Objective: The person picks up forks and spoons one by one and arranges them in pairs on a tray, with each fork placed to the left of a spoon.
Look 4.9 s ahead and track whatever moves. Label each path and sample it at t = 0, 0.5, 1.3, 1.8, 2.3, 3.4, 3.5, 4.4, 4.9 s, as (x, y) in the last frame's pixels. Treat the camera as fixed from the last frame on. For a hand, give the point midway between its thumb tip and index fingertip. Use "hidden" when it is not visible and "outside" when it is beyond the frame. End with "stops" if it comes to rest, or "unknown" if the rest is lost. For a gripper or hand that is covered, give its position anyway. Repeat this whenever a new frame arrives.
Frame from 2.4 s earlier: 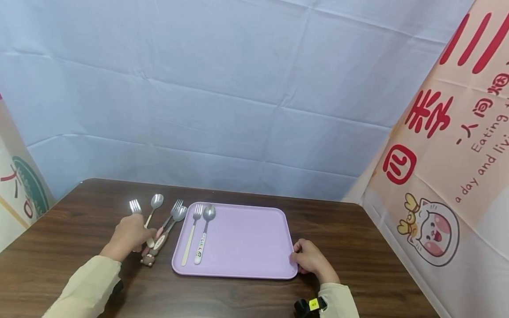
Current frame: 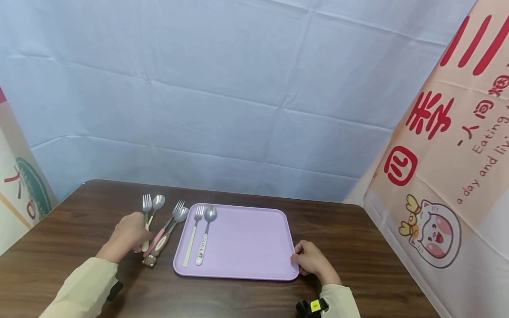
fork with thick cream handle: (146, 222) (153, 220) (174, 219) (184, 220) (197, 223) (220, 236) (222, 236) (226, 237) (226, 237)
left hand: (152, 237) (160, 235) (178, 233) (186, 234) (201, 233) (224, 244) (226, 245) (231, 249) (232, 249)

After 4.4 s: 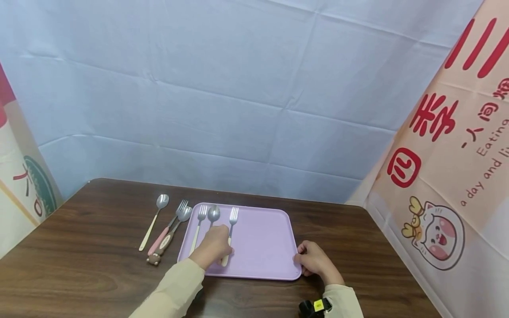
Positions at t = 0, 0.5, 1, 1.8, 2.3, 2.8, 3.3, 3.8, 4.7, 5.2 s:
left hand: (235, 248) (235, 248) (235, 248) (233, 248) (235, 247) (235, 249) (233, 247) (223, 245) (194, 235) (179, 230)

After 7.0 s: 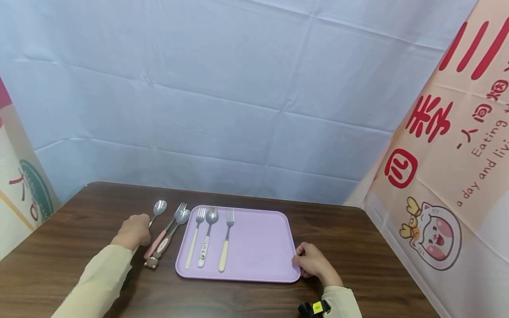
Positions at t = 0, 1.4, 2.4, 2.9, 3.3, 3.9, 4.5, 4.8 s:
spoon with thin cream handle: (148, 226) (143, 229) (143, 227) (153, 227) (161, 228) (172, 230) (183, 231) (188, 231)
left hand: (152, 234) (151, 234) (150, 233) (161, 233) (167, 235) (177, 236) (188, 237) (194, 236)

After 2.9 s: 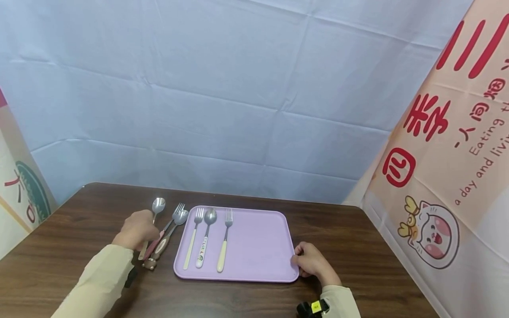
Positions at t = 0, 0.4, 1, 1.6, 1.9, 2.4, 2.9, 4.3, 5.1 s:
spoon with thin cream handle: (150, 228) (159, 229) (169, 231) (181, 231) (186, 231) (201, 233) (211, 234) (237, 240) (239, 241)
left hand: (159, 233) (165, 236) (175, 236) (187, 237) (192, 236) (207, 238) (217, 239) (244, 245) (248, 246)

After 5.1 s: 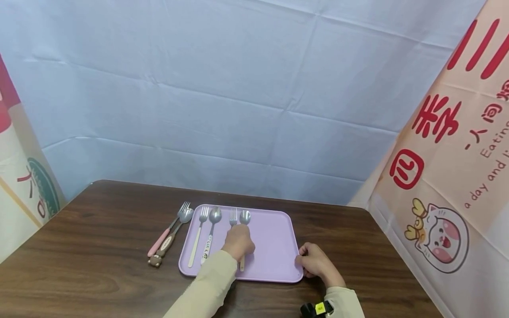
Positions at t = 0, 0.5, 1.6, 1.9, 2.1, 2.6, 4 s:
left hand: (253, 245) (253, 243) (257, 242) (258, 245) (258, 249) (255, 254) (220, 241)

